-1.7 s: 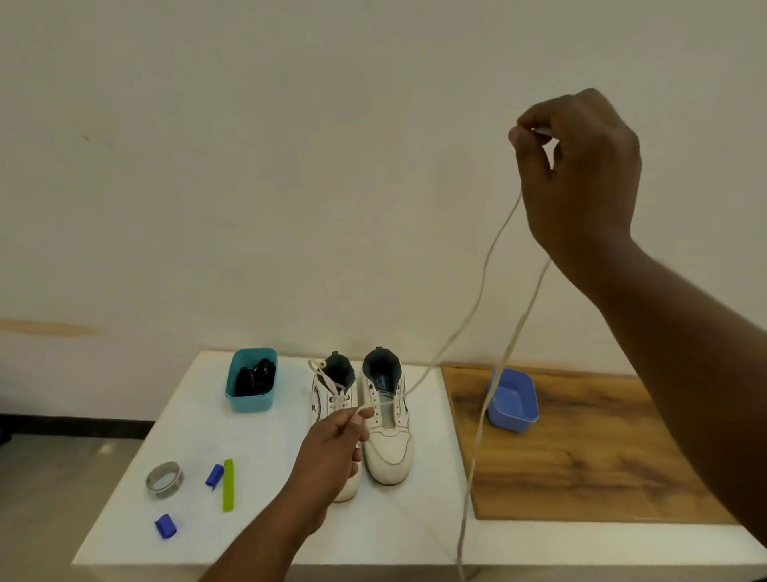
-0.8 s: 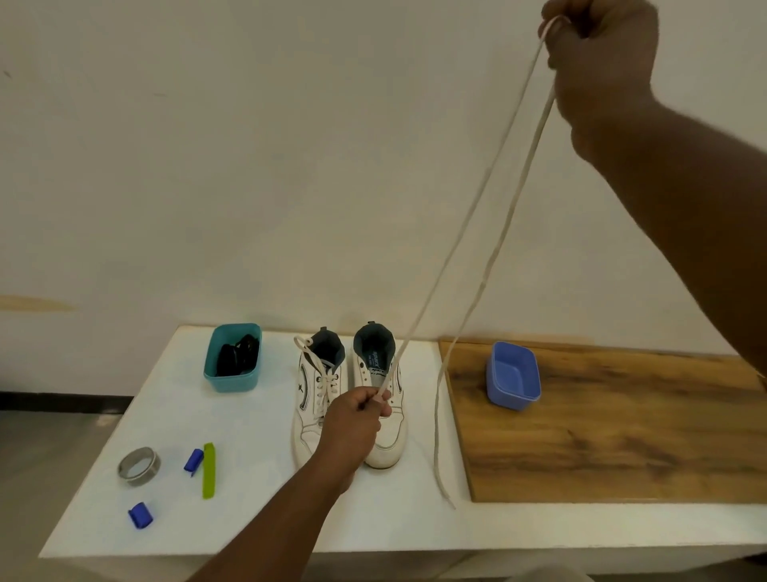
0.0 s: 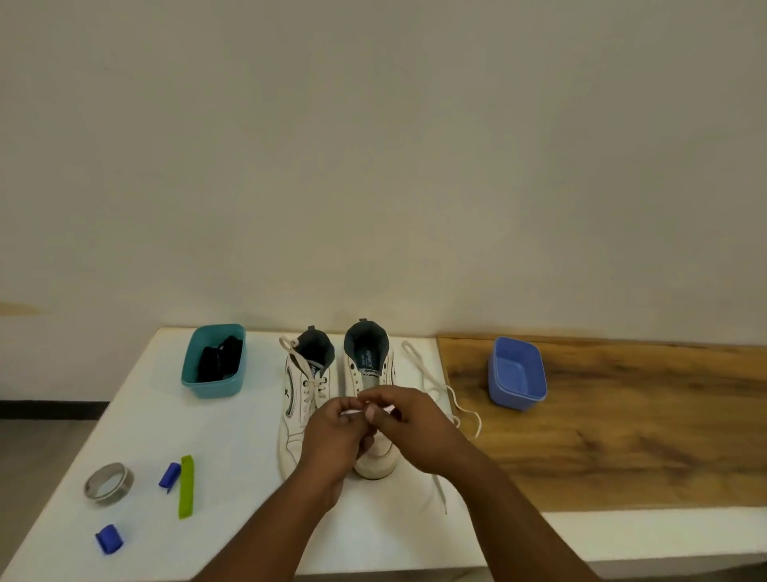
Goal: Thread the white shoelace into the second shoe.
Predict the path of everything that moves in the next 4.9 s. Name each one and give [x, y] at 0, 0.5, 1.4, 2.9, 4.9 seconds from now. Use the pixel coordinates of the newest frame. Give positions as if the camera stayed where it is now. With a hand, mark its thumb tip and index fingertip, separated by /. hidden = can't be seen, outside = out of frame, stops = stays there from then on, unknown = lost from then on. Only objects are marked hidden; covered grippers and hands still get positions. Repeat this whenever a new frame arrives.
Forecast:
white sneaker with dark lining: [369, 384] [369, 384] [375, 387] [365, 403] [362, 399]
left hand: [370, 407]/[368, 406] [375, 424]/[369, 401] [374, 407]/[388, 394] [340, 387]/[335, 370] [364, 413]/[353, 398]
right hand: [371, 410]/[356, 400] [382, 423]/[379, 426] [399, 402]/[396, 404] [369, 407]/[376, 395] [364, 423]/[364, 413]

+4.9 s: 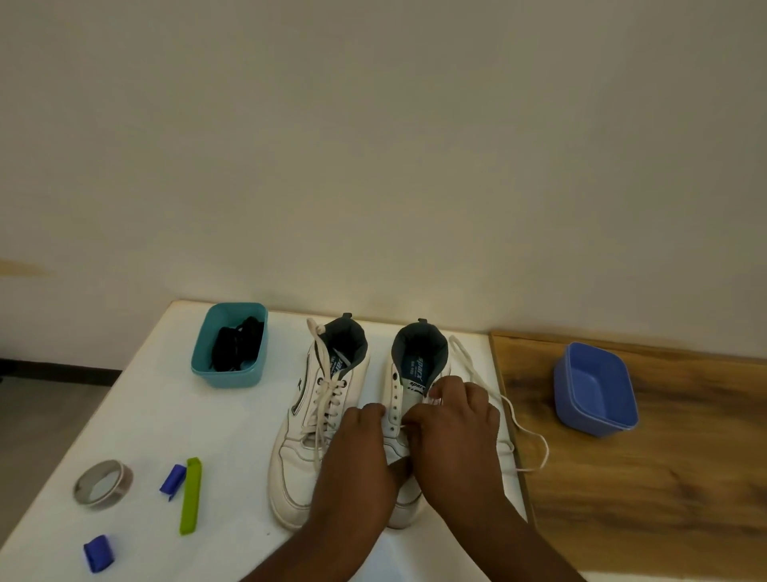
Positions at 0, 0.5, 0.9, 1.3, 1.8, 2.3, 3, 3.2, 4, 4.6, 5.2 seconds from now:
white shoelace: [501, 398] [497, 400] [496, 399] [498, 399] [501, 400] [354, 399] [376, 363] [380, 392] [454, 444] hidden hidden
white sneaker with dark lining: [404, 414] [408, 412] [407, 408] [408, 408] [409, 407] [408, 411] [411, 405] [419, 423] stops
left hand: [408, 438]/[392, 410] [389, 420]/[391, 413] [391, 415]/[390, 420] [360, 394]/[367, 405] [394, 434]/[378, 431] [323, 334]/[347, 350] [345, 312]/[367, 333] [358, 347]/[361, 356] [324, 251]/[364, 288] unknown
right hand: [404, 442]/[405, 430] [403, 423]/[396, 415] [406, 423]/[392, 417] [389, 418]/[395, 401] [376, 438]/[400, 417] [378, 432]/[402, 413] [375, 435]/[402, 408] [427, 404]/[436, 381] [518, 352]/[494, 343] unknown

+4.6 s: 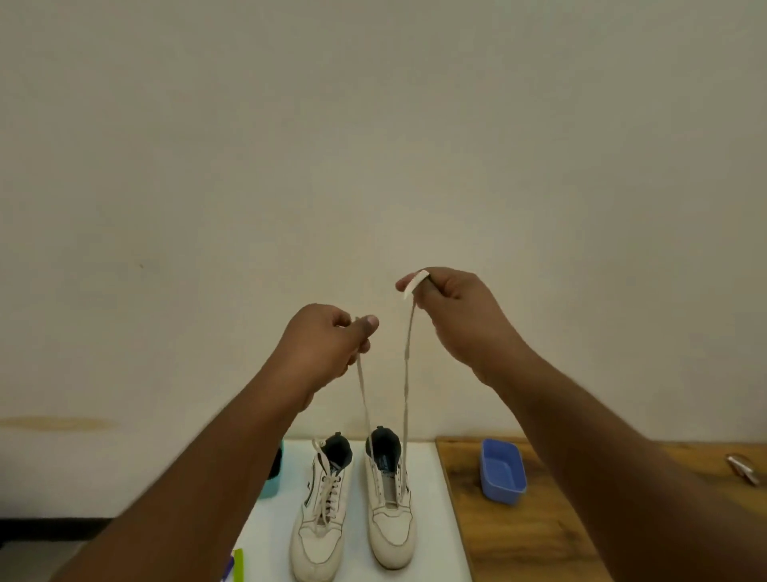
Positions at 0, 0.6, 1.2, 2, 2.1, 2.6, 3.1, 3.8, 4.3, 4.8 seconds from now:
white shoelace: [406, 384] [430, 392] [434, 392] [410, 385] [416, 384] [425, 360] [428, 328] [436, 312] [418, 381] [434, 368]
left hand: [372, 313]/[365, 334] [383, 302]/[397, 298] [392, 274]/[403, 271] [423, 275]/[430, 275] [423, 275]/[430, 275] [393, 477]/[399, 464] [369, 487]/[373, 496] [383, 490]/[379, 493] [409, 392]/[416, 377] [390, 264]/[410, 283]
right hand: [419, 277]/[398, 287] [439, 270]/[410, 265] [420, 281]/[398, 269] [420, 264]/[410, 276] [420, 265]/[412, 280] [433, 220]/[424, 230] [443, 216]/[431, 224] [465, 185]/[448, 193] [423, 294]/[413, 304] [436, 239]/[422, 245]

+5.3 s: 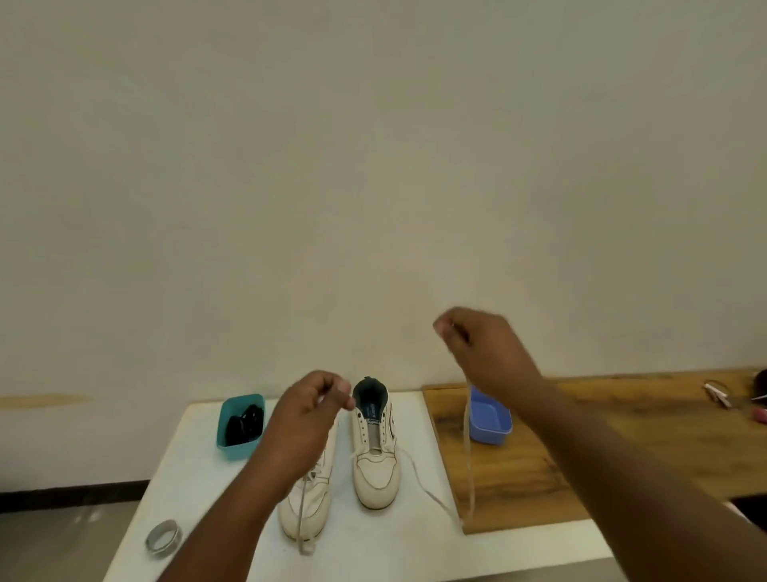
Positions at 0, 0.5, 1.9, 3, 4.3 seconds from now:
white shoelace: [425, 490] [373, 443] [385, 444] [380, 453] [407, 417]
left hand: [345, 377]/[351, 395] [357, 440]/[366, 434] [378, 446]/[379, 443] [384, 452]/[372, 445] [383, 454]/[370, 442]
right hand: [441, 321]/[436, 330] [388, 442]/[395, 439] [388, 443]/[384, 445] [387, 440]/[384, 437] [459, 380]/[455, 380]

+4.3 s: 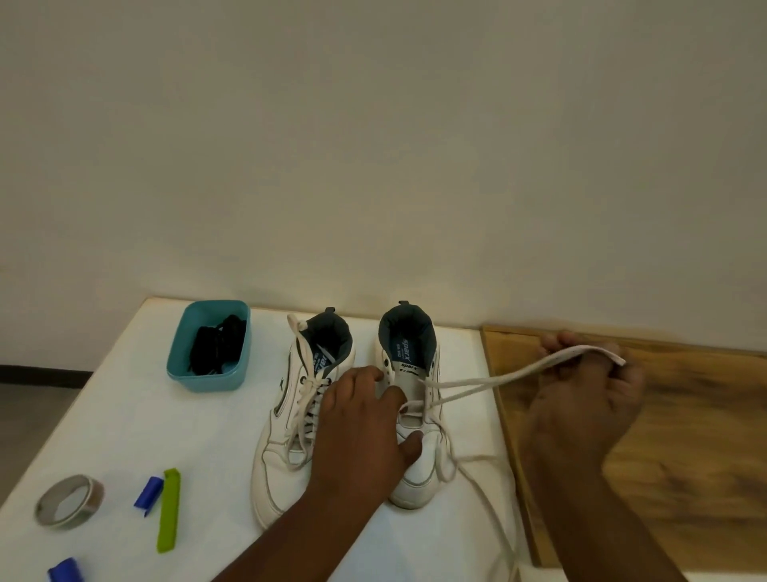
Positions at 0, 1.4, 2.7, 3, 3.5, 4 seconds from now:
white shoelace: [479, 385] [460, 419] [390, 401] [414, 470] [431, 443] [402, 449]
white sneaker with dark lining: [411, 408] [412, 420] [406, 415] [406, 415] [406, 415] [397, 419]
left hand: [423, 430]/[402, 402] [422, 444]/[399, 404] [375, 349]/[428, 376] [382, 369]/[402, 388] [419, 425]/[441, 444] [383, 409]/[386, 400]
right hand: [598, 340]/[594, 340] [495, 344]/[512, 303] [392, 457]/[405, 488] [418, 393]/[403, 433] [428, 384]/[412, 380] [408, 407]/[401, 415]

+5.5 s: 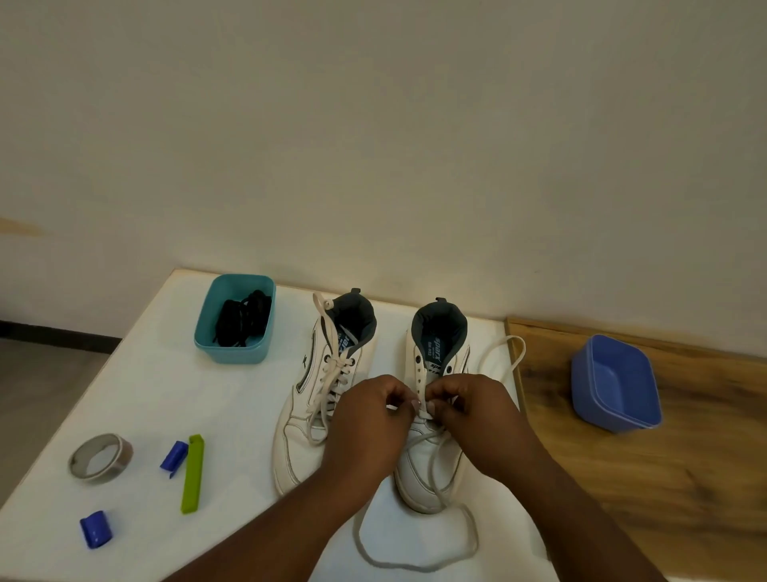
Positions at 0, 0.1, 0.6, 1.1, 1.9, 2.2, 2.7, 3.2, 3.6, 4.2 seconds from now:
white shoelace: [425, 434] [424, 434] [427, 424] [429, 409] [429, 406] [417, 387] [426, 402] [430, 407] [445, 408] [456, 411]
left hand: [413, 396]/[417, 399] [402, 392]/[406, 397] [421, 404]/[411, 400] [417, 364]/[397, 374] [414, 401]/[402, 407] [363, 329]/[379, 346] [404, 385]/[396, 405] [399, 378]/[386, 405] [422, 393]/[415, 378] [426, 406]/[408, 401]
right hand: [432, 404]/[421, 408] [426, 401]/[421, 405] [405, 420]/[423, 416] [417, 419]/[426, 411] [417, 422]/[426, 400] [422, 408]/[429, 384] [449, 408]/[437, 365] [460, 399]/[463, 383] [492, 413]/[483, 406] [489, 395]/[492, 391]

